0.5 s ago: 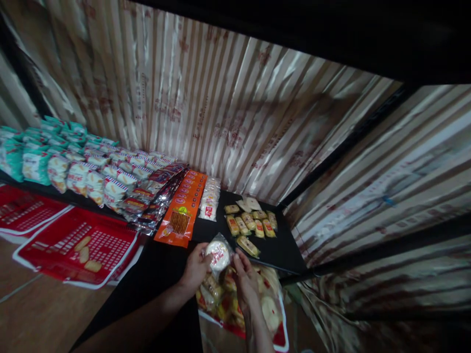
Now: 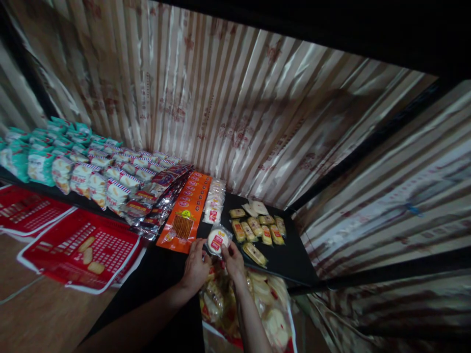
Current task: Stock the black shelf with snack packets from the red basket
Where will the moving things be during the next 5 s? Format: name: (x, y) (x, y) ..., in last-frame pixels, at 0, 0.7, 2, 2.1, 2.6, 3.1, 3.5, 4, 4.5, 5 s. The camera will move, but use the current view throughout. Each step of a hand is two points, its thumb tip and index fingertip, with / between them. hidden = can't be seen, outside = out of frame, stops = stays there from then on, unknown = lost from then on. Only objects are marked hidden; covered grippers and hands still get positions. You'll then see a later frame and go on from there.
round white cake packet with red label: (218, 241) (212, 223) stops
left hand: (204, 256)/(207, 241) (207, 242)/(210, 231) (215, 258)/(223, 251) (221, 269)/(228, 267) (220, 309)/(228, 315) (220, 304)/(224, 312) (219, 297)/(222, 308) (217, 297)/(224, 289) (216, 304)/(226, 305) (216, 302)/(226, 306)
right hand: (223, 244)/(221, 240) (219, 226)/(220, 222) (230, 243)/(229, 237) (238, 259)/(237, 252) (288, 295)/(289, 292) (282, 289)/(279, 288) (275, 292)/(272, 288) (235, 305)/(226, 299) (232, 308)/(232, 292) (230, 306)/(225, 292)

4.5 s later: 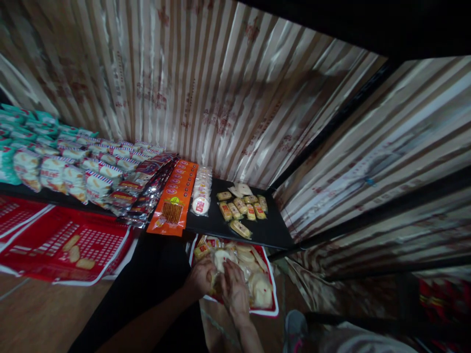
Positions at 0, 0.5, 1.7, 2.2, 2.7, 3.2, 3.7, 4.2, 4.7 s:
round white cake packet with red label: (222, 261) (221, 259) (221, 251) (207, 223) (201, 214) (201, 209) (201, 204) stops
left hand: (209, 275)/(217, 274) (209, 272)/(217, 275) (211, 250)/(215, 249) (196, 233)/(196, 220) (198, 232)/(198, 218) (198, 228)/(197, 214) (197, 223)/(195, 209) (197, 226)/(198, 211) (206, 240)/(213, 238)
right hand: (223, 275)/(222, 263) (221, 275)/(217, 264) (234, 247)/(230, 245) (212, 224)/(212, 223) (207, 214)/(207, 213) (208, 210)/(208, 209) (208, 206)/(209, 204) (207, 208)/(211, 202) (216, 233)/(214, 226)

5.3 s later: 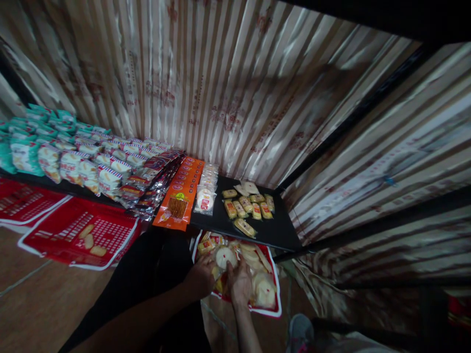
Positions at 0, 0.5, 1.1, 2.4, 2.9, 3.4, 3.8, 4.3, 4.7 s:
round white cake packet with red label: (225, 258) (223, 255) (213, 248) (206, 211) (205, 209) (206, 209) (208, 209) (208, 206) (208, 204)
left hand: (210, 278)/(217, 266) (209, 274)/(219, 254) (206, 242)/(213, 241) (201, 229)/(206, 214) (201, 228)/(206, 213) (199, 215)/(200, 203) unknown
right hand: (232, 263)/(239, 255) (232, 256)/(235, 247) (226, 247)/(217, 259) (212, 211)/(211, 211) (212, 209)/(212, 208) (211, 209)/(214, 205) (212, 209)/(214, 206) (211, 207)/(214, 205) (210, 205)/(214, 204)

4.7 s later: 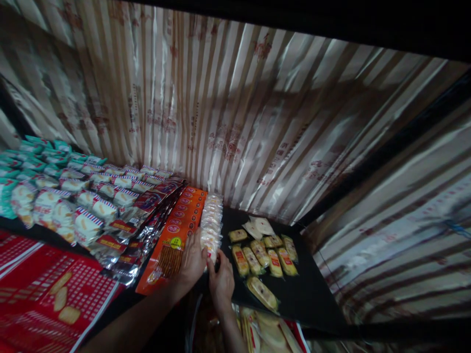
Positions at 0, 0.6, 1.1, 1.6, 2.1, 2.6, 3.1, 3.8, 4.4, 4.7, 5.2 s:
round white cake packet with red label: (262, 226) (262, 226) (262, 226) (262, 226) (262, 226) (262, 226) (260, 225) (243, 249) (219, 285) (207, 267) (207, 263)
left hand: (201, 248)/(199, 230) (200, 280)/(207, 264) (205, 283)/(208, 264) (208, 282)/(208, 260) (208, 281)/(209, 261) (208, 284)/(210, 261) (209, 284)/(210, 261) (209, 283)/(209, 262) (202, 311)/(209, 282) (198, 308)/(206, 278) (198, 301)/(206, 276)
right hand: (212, 258)/(216, 252) (216, 259)/(216, 256) (201, 215)/(206, 206) (202, 212)/(204, 207) (203, 211)/(204, 207) (265, 229)/(262, 218) (264, 233)/(262, 226) unknown

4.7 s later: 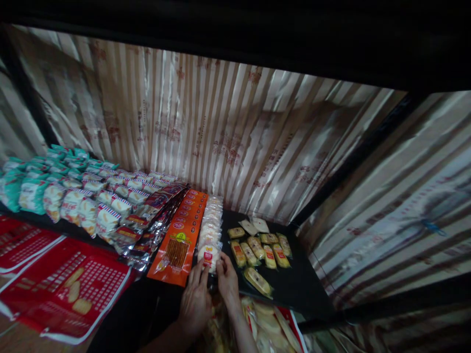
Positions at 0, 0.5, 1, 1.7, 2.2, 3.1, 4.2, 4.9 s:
round white cake packet with red label: (248, 227) (248, 227) (248, 227) (246, 224) (248, 225) (219, 295) (208, 258) (209, 257)
left hand: (201, 290)/(209, 265) (202, 285)/(208, 265) (206, 285)/(207, 261) (211, 296)/(215, 274) (209, 289)/(214, 271) (206, 298)/(209, 285) (196, 290)/(203, 267) (204, 289)/(210, 264)
right hand: (219, 260)/(217, 254) (219, 259)/(221, 252) (216, 257)/(218, 249) (248, 233)/(247, 227) (254, 227)/(252, 228) (228, 277)/(223, 276) (214, 263)/(218, 255) (219, 256)/(223, 245)

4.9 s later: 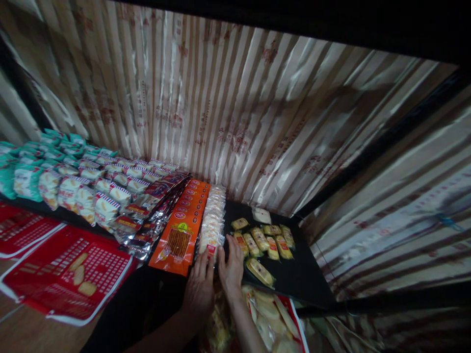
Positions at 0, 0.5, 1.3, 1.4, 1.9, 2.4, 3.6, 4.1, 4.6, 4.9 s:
small yellow cake packet: hidden hidden hidden hidden hidden hidden (224, 334) (233, 323) hidden hidden
left hand: (206, 279)/(212, 255) (213, 280)/(215, 259) (208, 275)/(215, 256) (208, 275)/(215, 255) (210, 277)/(213, 254) (210, 290)/(218, 270) (215, 321)/(217, 316) (212, 316)/(220, 318) (208, 309)/(211, 296) (209, 312)/(211, 311)
right hand: (222, 247)/(226, 236) (209, 222)/(210, 213) (208, 206)/(210, 201) (208, 205)/(210, 202) (209, 197)/(211, 194) (243, 224)/(241, 218) (236, 350)/(233, 334) (247, 332)/(248, 324) (266, 327)/(278, 321) (222, 321)/(219, 313)

